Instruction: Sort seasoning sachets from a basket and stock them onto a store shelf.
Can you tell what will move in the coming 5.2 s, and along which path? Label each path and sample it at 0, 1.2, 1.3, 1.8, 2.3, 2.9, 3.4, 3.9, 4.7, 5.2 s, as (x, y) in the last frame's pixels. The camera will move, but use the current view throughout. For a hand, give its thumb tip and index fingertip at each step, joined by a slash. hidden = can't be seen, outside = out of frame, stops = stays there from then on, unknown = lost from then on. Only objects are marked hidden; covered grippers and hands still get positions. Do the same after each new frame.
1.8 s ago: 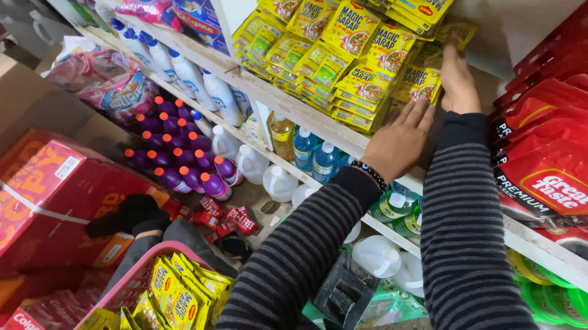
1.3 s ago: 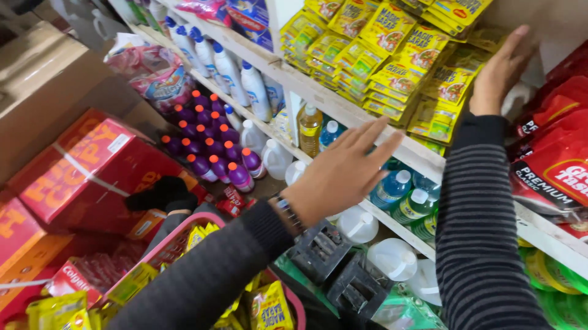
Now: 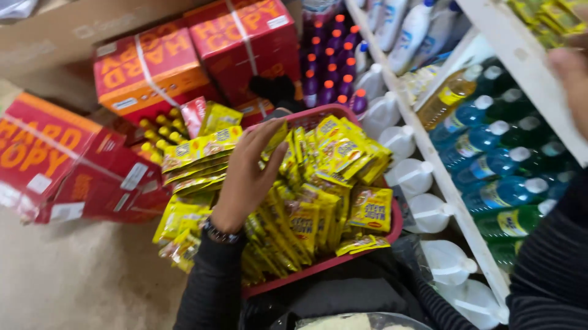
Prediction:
long strip of yellow Magic Sarap sachets: (202, 148) (202, 148) (202, 148) (202, 148) (202, 148) (202, 148) (226, 147) (237, 143) (256, 142) (254, 129)
left hand: (284, 147)/(280, 119) (290, 167)/(285, 162) (290, 168)/(284, 163) (290, 165)/(285, 160) (287, 157)/(284, 151) (245, 137)/(239, 120) (248, 154)/(221, 136) (241, 148)/(232, 132) (250, 149)/(255, 128) (220, 141)/(210, 118)
right hand: (526, 82)/(534, 60) (266, 137)/(264, 133) (266, 139)/(264, 135) (263, 134)/(261, 131) (273, 125)/(268, 123) (273, 151)/(274, 145) (266, 147)/(258, 128) (259, 164)/(253, 110) (257, 155)/(258, 104) (280, 120)/(284, 111)

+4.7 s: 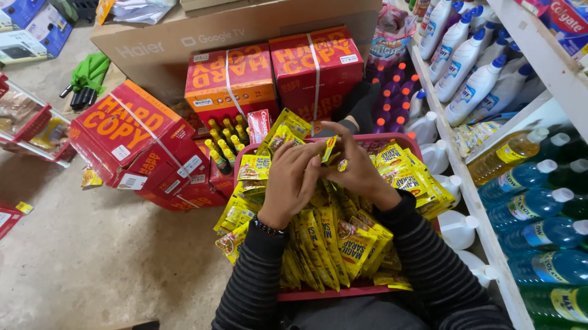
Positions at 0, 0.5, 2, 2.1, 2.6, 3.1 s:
long strip of yellow Magic Sarap sachets: (323, 154) (323, 142) (356, 153) (357, 177) (344, 187) (361, 179)
left hand: (318, 159)/(325, 142) (293, 148)/(291, 127) (308, 162)/(326, 154) (291, 153)/(311, 141) (364, 203)/(371, 199) (357, 210)/(375, 211)
right hand: (316, 168)/(326, 123) (342, 140)/(346, 132) (390, 152)/(379, 146) (394, 167)/(377, 167) (371, 151)/(321, 151) (402, 175)/(343, 188)

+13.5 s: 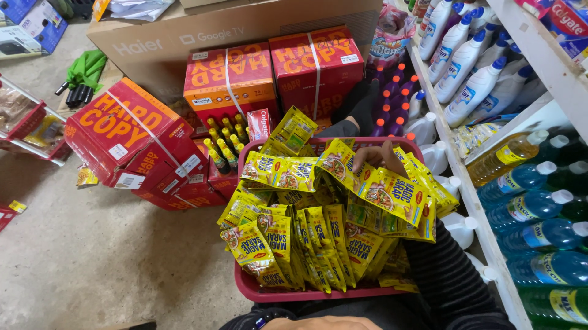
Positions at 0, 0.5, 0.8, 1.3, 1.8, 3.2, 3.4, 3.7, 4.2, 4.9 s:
long strip of yellow Magic Sarap sachets: (360, 179) (359, 179) (359, 180) (363, 171) (336, 195) (407, 136) (385, 150) (409, 201) (406, 134) (364, 160)
right hand: (390, 141)/(357, 169) (388, 141)/(357, 170) (389, 142)/(356, 170) (421, 155)/(380, 171) (402, 160)/(368, 171) (530, 240)/(479, 198) (495, 241)/(472, 214) (382, 137)/(369, 124) (448, 135)/(434, 141) (390, 141)/(393, 122)

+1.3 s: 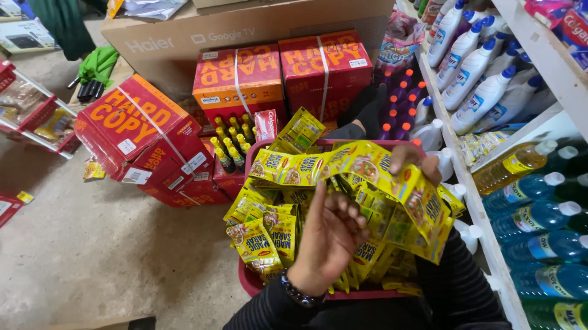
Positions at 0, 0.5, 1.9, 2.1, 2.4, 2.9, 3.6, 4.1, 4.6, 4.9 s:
long strip of yellow Magic Sarap sachets: (372, 171) (346, 193) (419, 135) (397, 149) (417, 202) (416, 137) (374, 162) (364, 180) (368, 160) (373, 171)
left hand: (315, 190)/(343, 207) (321, 182)/(338, 171) unknown
right hand: (430, 158)/(389, 173) (411, 162)/(377, 172) (534, 234)/(487, 195) (501, 238)/(479, 213) (393, 139)/(380, 126) (458, 140)/(443, 145) (400, 145)/(404, 126) (411, 152)/(376, 142) (390, 148)/(382, 135) (415, 155)/(409, 130)

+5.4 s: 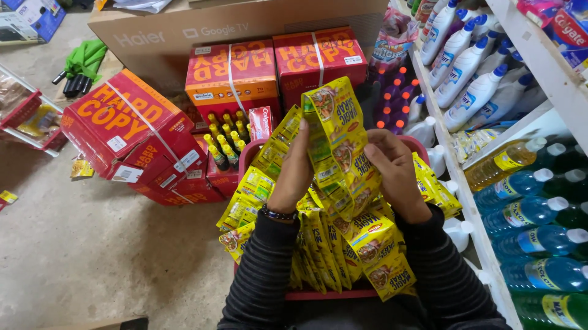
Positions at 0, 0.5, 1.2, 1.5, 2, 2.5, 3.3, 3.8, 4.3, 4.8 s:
long strip of yellow Magic Sarap sachets: (345, 156) (323, 162) (306, 177) (318, 186) (318, 178) (328, 165) (361, 161) (370, 185) (369, 187) (344, 182)
left hand: (303, 125)/(326, 122) (278, 117)/(313, 109) (233, 123)/(252, 105) (222, 129)/(244, 110) (215, 135)/(235, 115) (221, 128)/(242, 113) (310, 129)/(322, 123) (343, 149)/(354, 131) (368, 166)/(369, 139) (317, 136)/(326, 131)
right hand: (367, 146)/(362, 138) (344, 172)/(345, 157) (341, 185)/(339, 173) (353, 200)/(344, 191) (367, 211)/(354, 202) (377, 193)/(362, 149) (376, 174)/(370, 133) (374, 158)/(382, 120) (368, 155)/(404, 111) (344, 169)/(338, 144)

